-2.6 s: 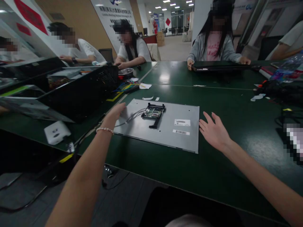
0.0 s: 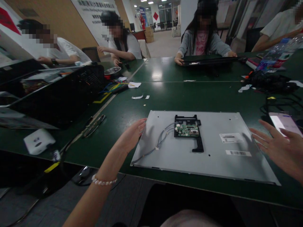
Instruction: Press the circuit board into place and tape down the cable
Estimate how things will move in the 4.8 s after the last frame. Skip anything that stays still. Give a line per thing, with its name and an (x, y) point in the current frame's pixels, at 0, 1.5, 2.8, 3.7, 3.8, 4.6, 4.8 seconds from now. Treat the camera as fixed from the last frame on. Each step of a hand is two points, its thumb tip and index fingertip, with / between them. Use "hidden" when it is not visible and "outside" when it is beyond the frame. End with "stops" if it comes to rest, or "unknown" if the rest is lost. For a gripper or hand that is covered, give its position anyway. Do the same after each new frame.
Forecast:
circuit board in black bracket: (187, 129) (192, 127) (198, 134) (196, 132) stops
short white tape piece: (147, 97) (147, 97) (147, 97) (147, 97) (148, 96) (148, 96) (154, 99)
left hand: (145, 121)/(149, 121) (181, 139)/(184, 112) (186, 148)/(189, 117) (144, 99)/(146, 99) (145, 99)/(146, 100) (144, 96)/(146, 99) (146, 96)/(148, 98)
right hand: (274, 126)/(259, 123) (199, 138)/(195, 114) (209, 134)/(208, 116) (210, 129)/(209, 116) (210, 128)/(209, 116) (210, 126)/(209, 115) (210, 126)/(209, 115)

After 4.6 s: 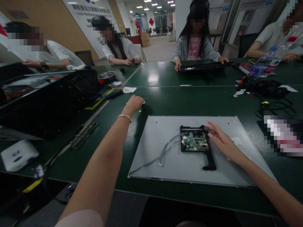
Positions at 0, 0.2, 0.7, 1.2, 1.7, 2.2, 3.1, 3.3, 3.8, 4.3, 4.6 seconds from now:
short white tape piece: (144, 102) (151, 106) (172, 115) (196, 126) stops
long white tape strip: (133, 104) (133, 104) (133, 104) (133, 104) (133, 104) (133, 104) hidden hidden (149, 106) (166, 145) (169, 147)
left hand: (140, 103)/(142, 105) (142, 103)/(144, 105) (185, 122)/(184, 124) (193, 128)/(193, 130) (194, 124)/(194, 123) (139, 107)/(135, 102) (141, 102)/(137, 102) (138, 102)/(136, 102) (148, 109)/(148, 111) (168, 154)/(169, 153) (170, 158)/(172, 157)

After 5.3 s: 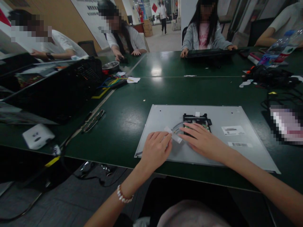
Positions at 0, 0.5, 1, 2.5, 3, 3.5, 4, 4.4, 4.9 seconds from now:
gray display panel: (200, 134) (200, 134) (200, 134) (200, 134) (200, 134) (194, 133) (182, 133) (176, 134) (168, 130)
long white tape strip: (174, 135) (170, 133) (169, 132) (108, 108) stops
left hand: (169, 140)/(172, 136) (170, 145)/(175, 136) (170, 144)/(174, 135) (159, 131)/(156, 122) (152, 135)/(149, 126) (147, 134)/(142, 124) (150, 154)/(143, 140) (152, 158)/(146, 152) (145, 151)/(139, 145)
right hand: (191, 142)/(179, 137) (181, 147)/(173, 142) (180, 158)/(174, 145) (264, 132)/(262, 122) (272, 132)/(262, 124) (266, 129)/(255, 120) (247, 133)/(239, 123) (235, 138)/(227, 129) (220, 134)/(213, 126)

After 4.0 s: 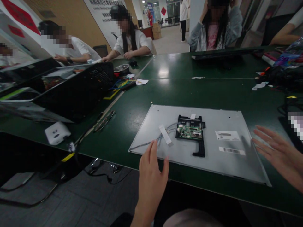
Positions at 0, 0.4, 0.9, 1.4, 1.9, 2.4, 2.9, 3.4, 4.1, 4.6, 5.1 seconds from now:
gray display panel: (195, 137) (189, 138) (181, 134) (170, 127) (162, 123) (159, 121) (158, 121) stops
circuit board in black bracket: (190, 130) (190, 130) (190, 130) (190, 130) (190, 130) (190, 130) (190, 130) (154, 107) (154, 110) stops
short white tape piece: (193, 116) (193, 116) (193, 116) (193, 116) (193, 116) (193, 116) (193, 116) (193, 116) (193, 116) (159, 96) hidden
left hand: (165, 158)/(159, 144) (166, 162)/(160, 155) (160, 154)/(153, 148) (148, 145)/(142, 139) (140, 139)/(134, 134) (136, 136)/(130, 131) (146, 131)/(142, 129) (160, 118)/(155, 119) (159, 122)/(155, 124) (160, 100)/(159, 97) unknown
right hand: (270, 142)/(259, 130) (257, 147)/(246, 136) (240, 142)/(231, 132) (213, 141)/(208, 130) (195, 148)/(192, 131) (186, 155)/(184, 134) (182, 154)/(181, 136) unknown

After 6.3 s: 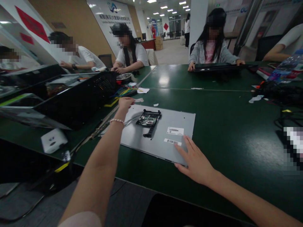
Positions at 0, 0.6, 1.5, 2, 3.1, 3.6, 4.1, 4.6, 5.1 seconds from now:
gray display panel: (153, 129) (153, 129) (154, 135) (157, 137) (188, 152) (203, 156) (211, 155) (208, 154) (208, 154)
circuit board in black bracket: (149, 120) (149, 120) (149, 120) (149, 120) (149, 120) (149, 120) (149, 120) (203, 141) (206, 144)
long white tape strip: (139, 100) (151, 103) stops
left hand: (136, 101)/(134, 101) (129, 106)/(129, 107) unknown
right hand: (176, 165)/(176, 145) (178, 163)/(177, 143) (211, 133)/(204, 126) (221, 139)/(211, 129) (271, 149)/(262, 136) (278, 153)/(276, 139) (258, 160)/(262, 139) (213, 154)/(211, 122) (215, 155)/(215, 123)

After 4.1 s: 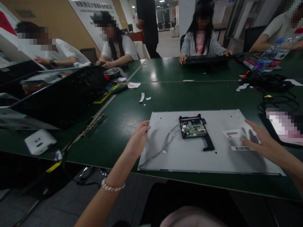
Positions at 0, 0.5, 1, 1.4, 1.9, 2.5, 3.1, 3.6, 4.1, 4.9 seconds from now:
short white tape piece: (149, 98) (149, 98) (149, 98) (149, 98) (149, 98) (149, 98) (149, 98) (158, 99) (170, 99) (197, 119)
left hand: (151, 127)/(150, 122) (160, 136)/(157, 126) (165, 139)/(163, 130) (171, 149)/(164, 130) unknown
right hand: (241, 138)/(244, 121) (203, 137)/(200, 110) (205, 139)/(204, 110) (204, 139)/(205, 112) (200, 139)/(202, 114) (204, 129)/(206, 113) (206, 124)/(206, 112) (206, 123)/(205, 112) (210, 120)/(207, 111) (212, 119)/(207, 112)

